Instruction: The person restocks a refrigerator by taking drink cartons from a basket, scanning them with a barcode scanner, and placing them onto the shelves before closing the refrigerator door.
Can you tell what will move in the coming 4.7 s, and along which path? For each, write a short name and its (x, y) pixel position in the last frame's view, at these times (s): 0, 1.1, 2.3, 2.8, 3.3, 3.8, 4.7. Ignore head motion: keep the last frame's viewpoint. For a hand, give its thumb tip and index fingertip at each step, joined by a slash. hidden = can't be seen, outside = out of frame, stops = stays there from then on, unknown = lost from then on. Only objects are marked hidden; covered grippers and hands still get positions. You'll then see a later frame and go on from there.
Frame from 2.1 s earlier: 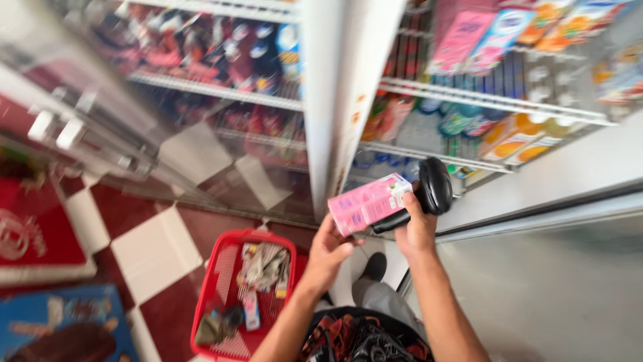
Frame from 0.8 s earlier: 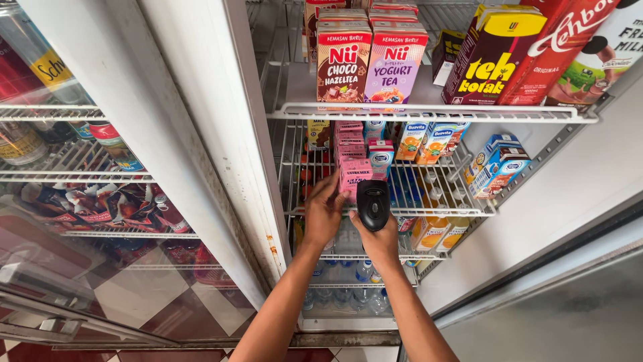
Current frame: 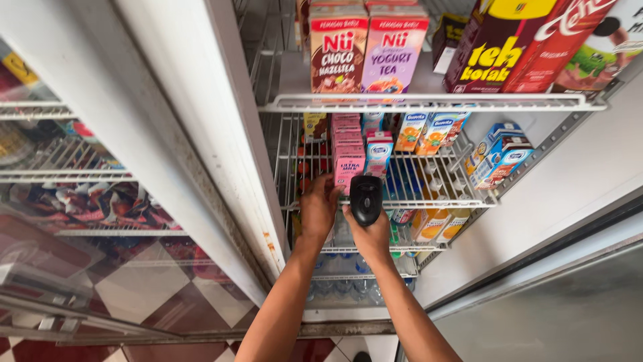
black barcode scanner: (366, 199) outside outside outside (248, 361) outside outside
left hand: (341, 186)/(333, 174) outside outside outside outside outside outside
right hand: (345, 208)/(356, 201) outside outside outside outside outside outside

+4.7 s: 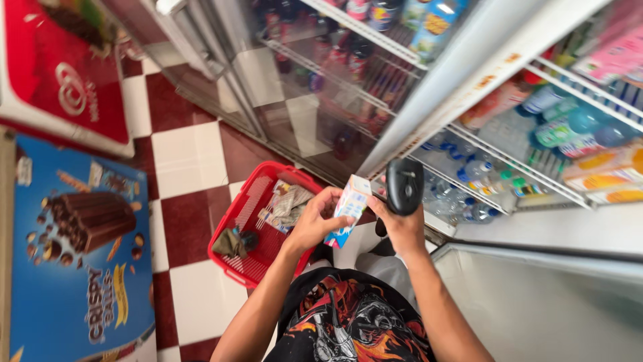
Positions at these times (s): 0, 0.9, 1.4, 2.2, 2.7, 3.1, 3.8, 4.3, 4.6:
black barcode scanner: (404, 186) (510, 194) (534, 154) (568, 70) (558, 63) (562, 58) (528, 142) (338, 202) (312, 216)
blue and pink Frisian Flag milk carton: (348, 211) (457, 183) (511, 115) (554, 24) (555, 14) (558, 11) (569, 47) hidden hidden
left hand: (352, 220)/(349, 199) (442, 168)/(453, 150) (501, 143)/(491, 121) (529, 43)/(529, 14) (528, 46)/(514, 42) (533, 42)/(516, 42) (487, 118)/(484, 113) (303, 224)/(300, 223) (294, 243)/(289, 242)
right hand: (372, 199)/(380, 183) (502, 216)/(486, 184) (496, 155)/(512, 141) (529, 68)/(548, 55) (522, 66)/(536, 62) (524, 63)/(535, 53) (494, 125)/(507, 118) (324, 210)/(328, 201) (302, 228)/(312, 224)

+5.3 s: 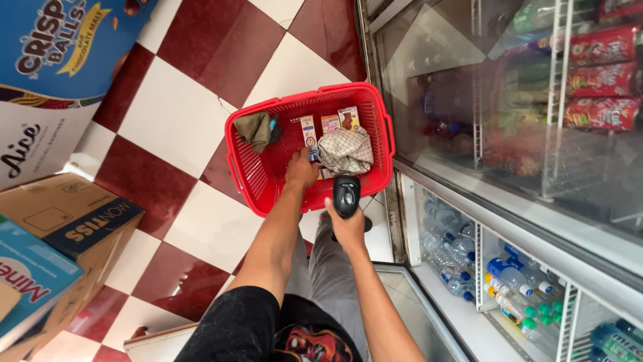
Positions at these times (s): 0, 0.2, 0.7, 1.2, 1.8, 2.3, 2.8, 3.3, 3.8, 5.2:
black barcode scanner: (346, 196) (341, 192) (343, 191) (374, 202) (485, 279) (448, 322) (464, 349) outside outside outside
white and blue Buavita juice carton: (309, 137) (309, 137) (308, 133) (331, 183) (466, 340) (487, 337) outside outside outside outside
left hand: (317, 166)/(309, 148) (316, 172)/(315, 146) (315, 160)/(314, 145) (316, 195)/(317, 170) (435, 291)/(429, 263) (440, 283)/(443, 257) (442, 305)/(449, 273) outside outside outside
right hand: (326, 199)/(332, 205) (324, 197)/(331, 204) (325, 197)/(334, 201) (352, 203)/(354, 200) (448, 276)/(468, 256) (418, 329)/(416, 311) (433, 346)/(436, 330) outside outside outside

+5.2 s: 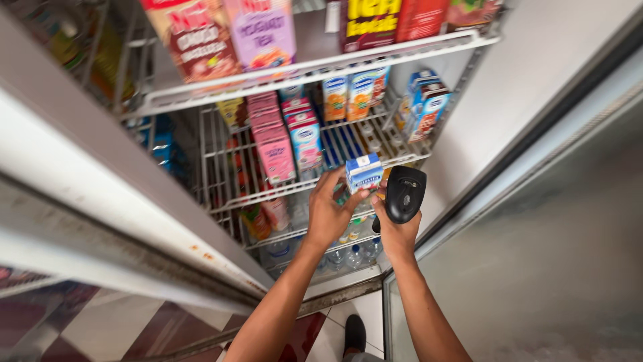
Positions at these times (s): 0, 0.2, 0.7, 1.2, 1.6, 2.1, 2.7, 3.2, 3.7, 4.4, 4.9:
black barcode scanner: (404, 194) (411, 183) (408, 162) (399, 166) (395, 164) (398, 185) (288, 337) (276, 357) (279, 349) (274, 348) (281, 341)
white and blue Buavita juice carton: (365, 177) (382, 156) (386, 138) (378, 144) (374, 139) (384, 131) stops
yellow Ultra Milk carton: hidden hidden hidden hidden hidden hidden hidden outside outside outside (253, 360)
checkered beige cloth: (229, 352) (229, 352) (229, 352) (229, 352) (229, 352) (229, 352) (229, 352) (229, 352) (251, 341) outside outside
left hand: (367, 193)/(352, 165) (381, 170)/(367, 143) (378, 162)/(368, 129) (371, 165)/(363, 146) (370, 162)/(359, 141) (356, 176)/(349, 165) outside outside (268, 354)/(264, 345) outside (279, 340)/(276, 327)
right hand: (373, 198)/(383, 183) (382, 188)/(394, 171) (383, 171)/(387, 160) (376, 174)/(382, 163) (373, 171)/(377, 163) (371, 188)/(378, 178) (283, 357)/(283, 349) outside outside/(278, 360) outside/(274, 361) (276, 358)/(279, 352)

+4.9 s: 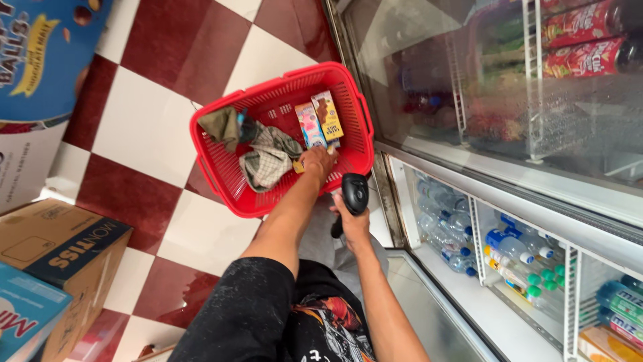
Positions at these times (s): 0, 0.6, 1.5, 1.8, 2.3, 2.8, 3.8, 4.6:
black barcode scanner: (355, 194) (350, 194) (446, 214) (453, 229) (374, 271) (389, 274) outside outside
yellow Ultra Milk carton: (312, 161) (290, 165) (389, 243) (397, 258) (385, 217) (396, 220) outside outside
left hand: (327, 165)/(335, 151) (296, 173)/(299, 153) (354, 206)/(367, 209) (377, 249)/(396, 216) (378, 207)/(365, 180) (380, 213)/(380, 182) outside outside
right hand: (336, 198)/(338, 193) (332, 201)/(334, 196) (413, 221)/(425, 196) (420, 230)/(428, 213) (350, 286)/(354, 286) (361, 286)/(364, 282) outside outside

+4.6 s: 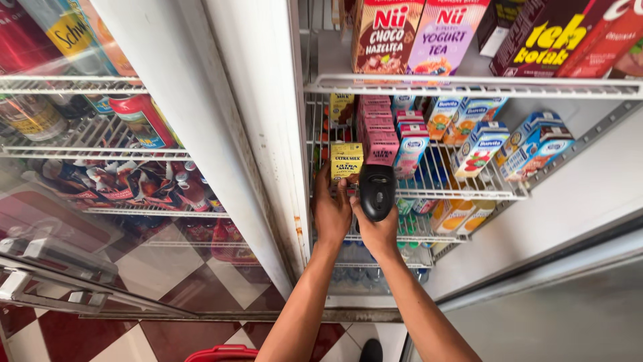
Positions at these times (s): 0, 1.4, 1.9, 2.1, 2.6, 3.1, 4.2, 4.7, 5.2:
black barcode scanner: (377, 192) (372, 195) (301, 317) (275, 345) (264, 340) (266, 328) (267, 299) (275, 287) outside
yellow Ultra Milk carton: (347, 165) (351, 141) hidden hidden hidden hidden hidden hidden hidden
blue and pink Frisian Flag milk carton: (216, 351) (216, 351) (216, 351) (216, 351) (216, 351) (215, 326) (188, 339) (204, 345) (182, 350)
left hand: (342, 180)/(329, 161) (343, 198)/(323, 171) (273, 352)/(271, 349) outside (257, 335)/(242, 332) (244, 325)/(227, 319) (238, 344)/(222, 336) (256, 335)/(257, 314) (236, 331)/(221, 319)
right hand: (352, 199)/(358, 190) (349, 203)/(355, 191) (288, 331)/(290, 321) outside/(275, 353) (258, 358)/(268, 347) (259, 345)/(269, 332) (254, 309)/(256, 300) (262, 308)/(265, 297) outside

